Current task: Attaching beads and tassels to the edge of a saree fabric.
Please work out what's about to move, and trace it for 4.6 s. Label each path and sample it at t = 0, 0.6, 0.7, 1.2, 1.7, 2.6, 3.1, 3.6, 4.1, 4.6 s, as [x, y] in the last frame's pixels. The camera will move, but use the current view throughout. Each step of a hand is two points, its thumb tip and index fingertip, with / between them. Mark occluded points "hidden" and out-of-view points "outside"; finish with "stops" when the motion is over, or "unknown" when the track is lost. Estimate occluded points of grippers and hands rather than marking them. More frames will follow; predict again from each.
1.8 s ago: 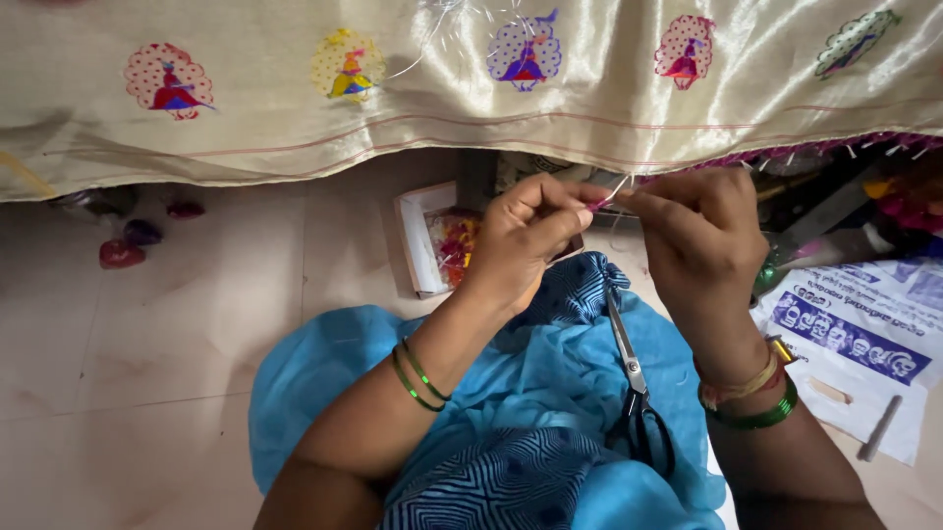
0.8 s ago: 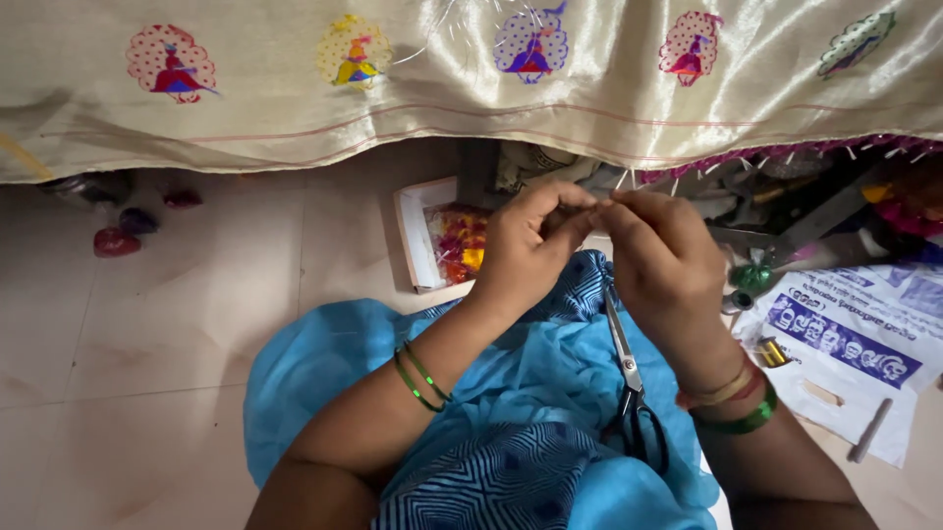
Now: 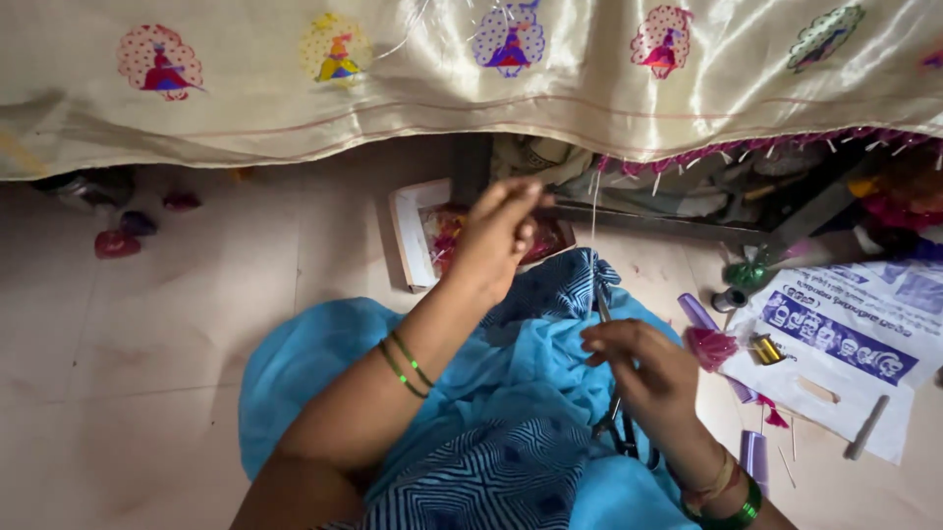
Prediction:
white cardboard tray of beads: [449, 233] [449, 233] [449, 233] [449, 233] [449, 233] [477, 218] [489, 234] [458, 254] stops
needle with white thread: [594, 280] [574, 299] [593, 301] [610, 309] [612, 334] [584, 332] [602, 315] [567, 283] stops
left hand: [535, 194]/[540, 190] [500, 222]/[541, 223] [518, 246]/[540, 253] [488, 319]/[489, 318] [504, 276]/[503, 266] [506, 280]/[510, 277] [486, 289]/[488, 288] [523, 254]/[532, 224] [542, 273]/[546, 235] [542, 283]/[539, 239]
right hand: [605, 347]/[592, 337] [597, 299]/[596, 295] [622, 292]/[622, 293] [624, 314]/[626, 316] [618, 342]/[617, 336] [577, 348]/[573, 341] [613, 309]/[615, 302] [577, 298]/[584, 283] stops

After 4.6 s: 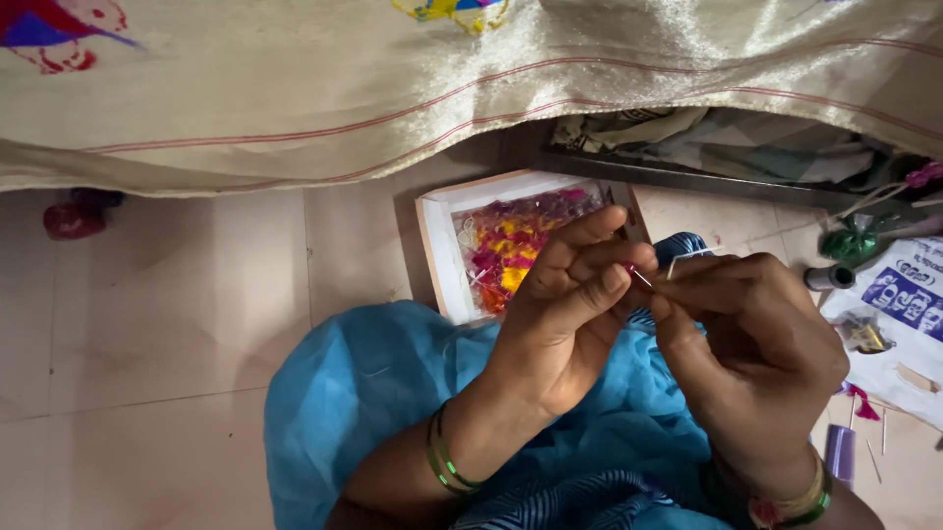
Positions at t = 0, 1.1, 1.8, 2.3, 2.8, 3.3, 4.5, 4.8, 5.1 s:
needle with white thread: [644, 280] [631, 302] [633, 292] [774, 184] [729, 202] [740, 204] [776, 108] [835, 106] [875, 104]
small magenta beads: [628, 268] [617, 293] [636, 296] [779, 181] [747, 182] [757, 176] [727, 146] [718, 137] [718, 137]
left hand: [614, 275]/[615, 218] [509, 241]/[595, 179] [509, 264]/[569, 186] [726, 151]/[702, 148] [728, 172]/[733, 170] [729, 173]/[726, 192] [710, 133]/[716, 147] [689, 121]/[704, 134] [698, 118]/[710, 133]
right hand: [657, 307]/[674, 289] [638, 327]/[648, 305] [650, 308]/[654, 295] [790, 194]/[788, 174] [741, 192]/[750, 158] [747, 185]/[739, 161] [830, 88]/[843, 76] unknown

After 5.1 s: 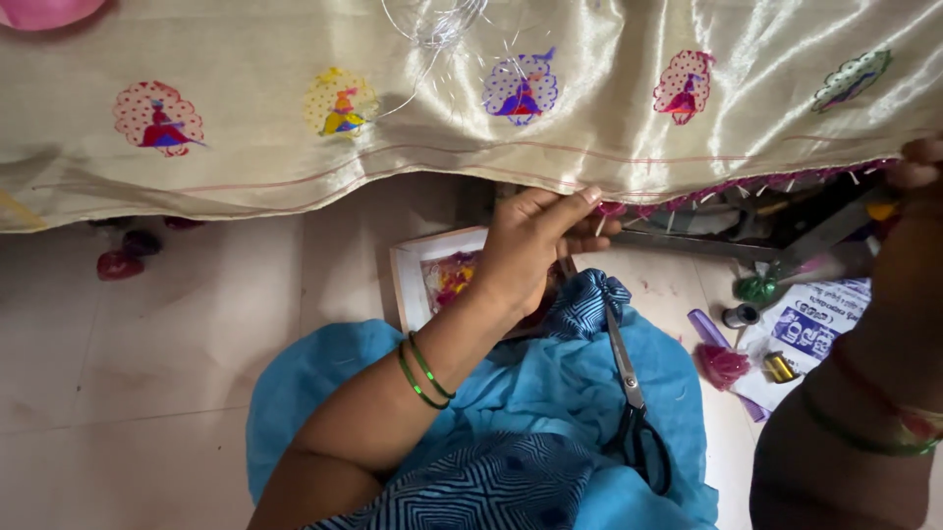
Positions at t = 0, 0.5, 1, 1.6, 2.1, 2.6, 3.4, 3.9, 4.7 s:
needle with white thread: [690, 187] [748, 184] [652, 200] [647, 200] [643, 205] [639, 215] [592, 243] [591, 236] [610, 226]
small magenta beads: [609, 209] [611, 218] [629, 235] [630, 233] [629, 231] [618, 224] [604, 214] [615, 211] [623, 212]
left hand: [591, 196]/[604, 206] [612, 233]/[605, 230] [616, 246]/[610, 248] [611, 242]/[602, 248] [617, 240]/[611, 242] [622, 239]/[618, 232] [593, 220]/[590, 224] [584, 226]/[588, 229] [593, 239]/[601, 225]

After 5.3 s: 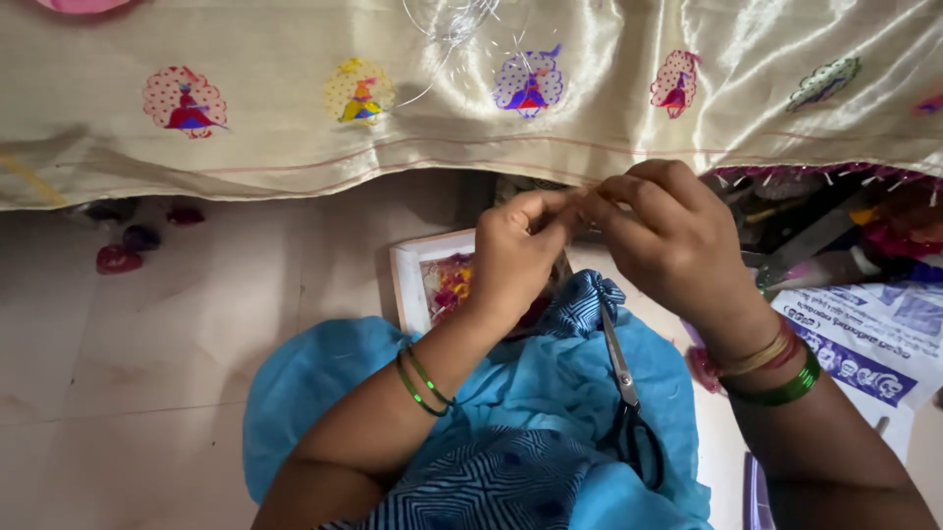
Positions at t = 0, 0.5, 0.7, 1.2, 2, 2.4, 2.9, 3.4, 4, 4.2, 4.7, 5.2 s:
black-handled scissors: [629, 396] [629, 396] [629, 396] [629, 396] [629, 396] [629, 396] [629, 396] [629, 396] [629, 396] [629, 396] [629, 386] [661, 401]
needle with white thread: [584, 202] [609, 224] [611, 222] [613, 228] [625, 232] [626, 227] [608, 209] [612, 227] [611, 226] [609, 222] [597, 231] [593, 192]
left hand: [574, 212]/[579, 203] [601, 231]/[596, 224] [600, 233]/[601, 222] [596, 231]/[598, 231] [609, 239]/[612, 233] [603, 247]/[623, 223] [600, 219]/[597, 210] [601, 232]/[599, 223] [591, 231]/[584, 229] [582, 222]/[580, 226] [608, 206]/[613, 205] [592, 193]/[596, 196]
right hand: [611, 217]/[586, 195] [642, 232]/[629, 213] [628, 232]/[626, 213] [634, 231]/[636, 224] [627, 255]/[639, 243] [636, 245]/[642, 233] [619, 225]/[622, 210] [627, 235]/[628, 216] [632, 235]/[634, 228] [638, 224]/[634, 225] [618, 431]/[621, 398] [667, 466]/[678, 432]

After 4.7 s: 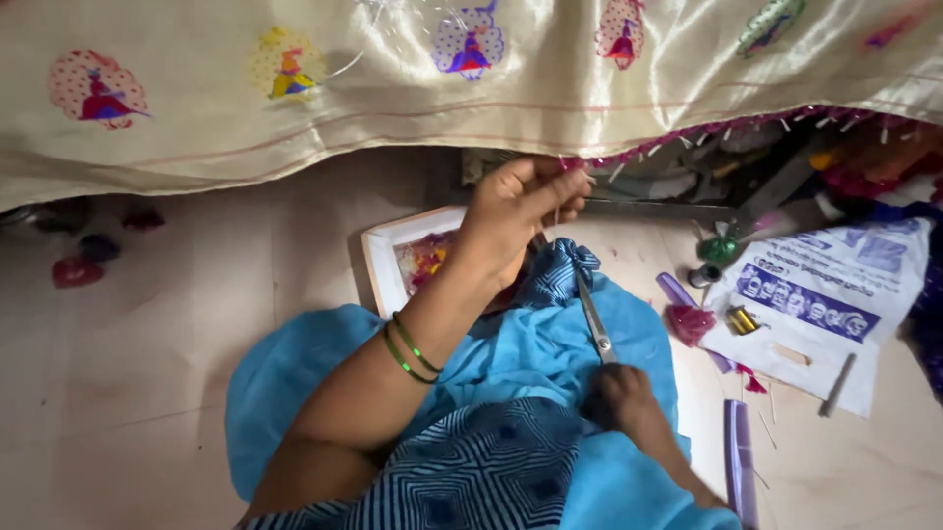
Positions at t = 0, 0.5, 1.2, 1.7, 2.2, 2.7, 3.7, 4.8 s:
black-handled scissors: [607, 355] [640, 366] [628, 280] [617, 379] [589, 457] stops
needle with white thread: [560, 203] [553, 163] [546, 186] [575, 259] [601, 323] [680, 347] [532, 372] [539, 398]
small magenta beads: hidden hidden hidden hidden hidden hidden [525, 365] [530, 394]
left hand: [568, 176]/[574, 175] [552, 164]/[557, 167] [541, 193]/[535, 186] [592, 258]/[590, 245] [554, 365]/[554, 350] [501, 429]/[497, 430] [513, 371]/[524, 352] [527, 405]/[533, 377]
right hand: [600, 400]/[601, 367] [650, 428]/[659, 393] [627, 344]/[656, 325] [637, 395]/[637, 370] [657, 301]/[649, 287] [704, 344]/[710, 317] [560, 377]/[548, 367] [559, 411]/[553, 396]

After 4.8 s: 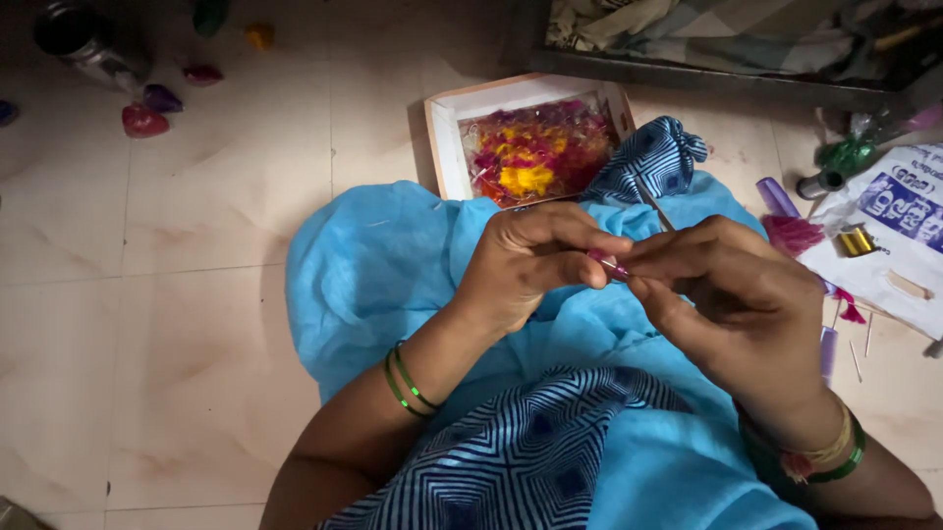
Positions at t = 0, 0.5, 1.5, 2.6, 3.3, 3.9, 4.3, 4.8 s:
needle with white thread: [619, 269] [614, 267] [692, 35] outside outside outside outside outside
small magenta beads: [607, 265] [605, 264] [664, 10] hidden hidden hidden hidden outside
left hand: [600, 277]/[613, 247] [609, 281]/[608, 254] [654, 1]/[662, 21] outside outside outside outside outside
right hand: [642, 286]/[638, 268] [637, 289]/[631, 269] outside outside outside outside outside outside

